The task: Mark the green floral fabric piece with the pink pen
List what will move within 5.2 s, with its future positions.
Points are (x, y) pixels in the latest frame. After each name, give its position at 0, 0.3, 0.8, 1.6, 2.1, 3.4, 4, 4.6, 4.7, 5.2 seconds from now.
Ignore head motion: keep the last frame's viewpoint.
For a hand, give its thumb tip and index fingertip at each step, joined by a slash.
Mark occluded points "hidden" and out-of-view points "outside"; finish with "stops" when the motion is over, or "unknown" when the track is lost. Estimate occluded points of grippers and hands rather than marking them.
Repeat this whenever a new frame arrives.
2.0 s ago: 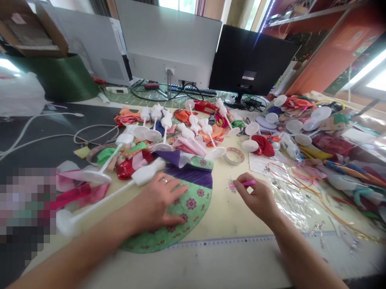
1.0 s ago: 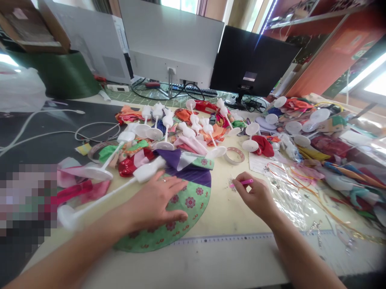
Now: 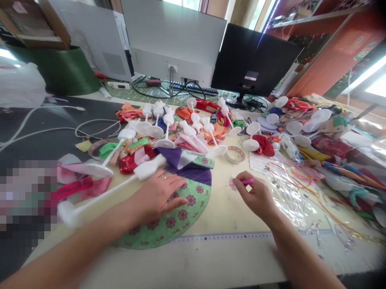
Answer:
pink pen: (245, 181) (242, 186) (186, 235) (186, 236) (198, 247) (152, 231) (146, 242) (143, 247) (142, 247) (154, 227)
green floral fabric piece with purple top: (177, 203) (177, 203) (177, 203) (180, 195) stops
left hand: (186, 199)/(187, 183) (184, 191)/(187, 179) (176, 178)/(184, 171) (151, 208)/(152, 208) (120, 280)/(129, 265) (114, 268)/(112, 278) (119, 264)/(117, 271) (127, 265)/(121, 268) (128, 266)/(123, 266) (131, 265)/(128, 257)
right hand: (234, 180)/(237, 186) (233, 184)/(232, 188) (192, 246)/(179, 246) (193, 250)/(181, 248) (193, 259)/(179, 245) (143, 234)/(143, 235) (142, 242)/(134, 246) (139, 246)/(129, 252) (139, 246)/(130, 251) (145, 230)/(142, 233)

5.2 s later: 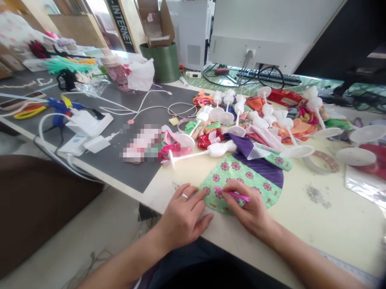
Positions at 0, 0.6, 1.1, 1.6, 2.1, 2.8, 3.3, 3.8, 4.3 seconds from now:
pink pen: (234, 195) (234, 200) (265, 149) (262, 172) (258, 200) (305, 202) (359, 194) (352, 213) (346, 211)
green floral fabric piece with purple top: (241, 179) (241, 179) (239, 181) (245, 177) (249, 181) stops
left hand: (210, 214)/(206, 207) (209, 216)/(210, 203) (207, 213)/(209, 207) (214, 217)/(216, 209) (212, 217)/(216, 208) (210, 219)/(215, 210) stops
right hand: (225, 194)/(223, 195) (232, 199)/(221, 194) (256, 170)/(257, 154) (265, 159)/(266, 149) (264, 217)/(254, 209) (293, 221)/(292, 186) (351, 196)/(350, 191) (355, 206)/(350, 214) (347, 206)/(345, 214)

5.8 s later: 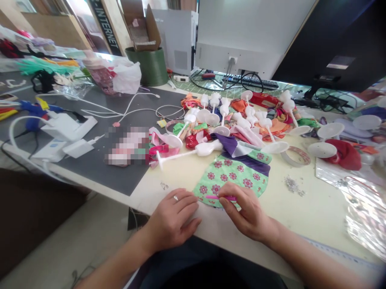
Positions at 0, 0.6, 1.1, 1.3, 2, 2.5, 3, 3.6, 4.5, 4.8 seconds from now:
pink pen: (221, 197) (219, 204) (218, 204) (218, 203) (313, 189) (315, 193) (312, 191) (314, 190) (248, 200) (238, 206)
left hand: (198, 217)/(202, 208) (199, 219)/(203, 208) (200, 222)/(204, 211) (201, 223)/(205, 211) (200, 221)/(205, 208) (199, 217)/(205, 207) (198, 217)/(204, 206) (197, 217)/(204, 207) (201, 222)/(206, 211) (211, 228)/(213, 218)
right hand: (223, 200)/(219, 201) (221, 206)/(216, 207) (221, 207)/(215, 207) (221, 206)/(215, 207) (312, 192)/(311, 189) (315, 194)/(312, 194) (312, 192)/(309, 191) (313, 191)/(309, 190) (250, 202)/(247, 200) (240, 208)/(237, 208)

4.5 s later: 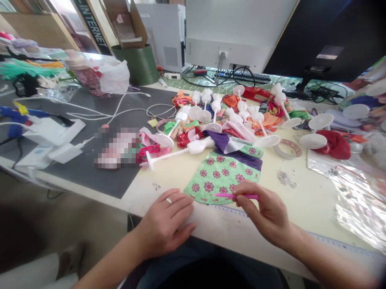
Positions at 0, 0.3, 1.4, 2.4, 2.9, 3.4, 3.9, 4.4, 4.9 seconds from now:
pink pen: (237, 196) (229, 202) (226, 202) (331, 183) (337, 179) (327, 178) (328, 177) (325, 177) (324, 177)
left hand: (193, 221)/(197, 209) (203, 226)/(205, 216) (202, 229)/(206, 214) (200, 223)/(210, 211) (191, 193)/(197, 186) (194, 186)/(195, 185) stops
right hand: (240, 198)/(236, 197) (230, 205)/(227, 205) (228, 206)/(223, 204) (333, 181)/(328, 182) (339, 175)/(335, 177) (326, 176)/(323, 178) stops

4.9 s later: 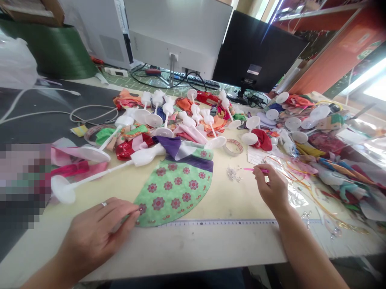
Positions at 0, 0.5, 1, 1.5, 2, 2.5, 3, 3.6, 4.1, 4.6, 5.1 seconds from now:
pink pen: (256, 170) (256, 170) (252, 170) (251, 170) (254, 170) (191, 193) (180, 211) (168, 197) (167, 197) (171, 191) (171, 191)
left hand: (135, 211)/(137, 211) (135, 212)/(137, 210) (134, 211)/(136, 211) (134, 210)/(137, 211) (133, 211)/(136, 211) (127, 218)/(131, 221) (134, 229)/(131, 234) (143, 225)/(144, 218) (148, 228)/(150, 210) (155, 236)/(155, 200) (154, 235)/(150, 205)
right hand: (256, 170)/(255, 171) (256, 170)/(255, 171) (251, 171)/(250, 171) (251, 171)/(249, 172) (256, 171)/(254, 171) (197, 190)/(192, 191) (183, 211)/(177, 212) (171, 203)/(162, 199) (170, 202)/(162, 199) (173, 192)/(171, 191) (173, 193)/(170, 191)

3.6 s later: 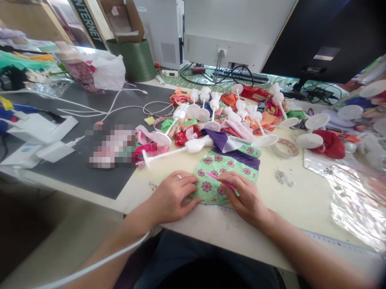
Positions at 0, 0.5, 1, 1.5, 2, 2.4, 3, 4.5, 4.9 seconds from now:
pink pen: (221, 181) (219, 181) (223, 177) (221, 177) (221, 179) (221, 180) (221, 180) (221, 180) (228, 176)
left hand: (198, 198)/(198, 194) (203, 202)/(202, 188) (208, 210)/(206, 182) (208, 208)/(202, 185) (207, 205)/(203, 185) stops
right hand: (223, 186)/(217, 181) (222, 185)/(216, 181) (225, 178)/(221, 177) (224, 179)/(220, 177) (224, 181)/(219, 179) (223, 183)/(219, 180) (223, 184)/(217, 181) (223, 182)/(217, 179) (228, 176)/(223, 175)

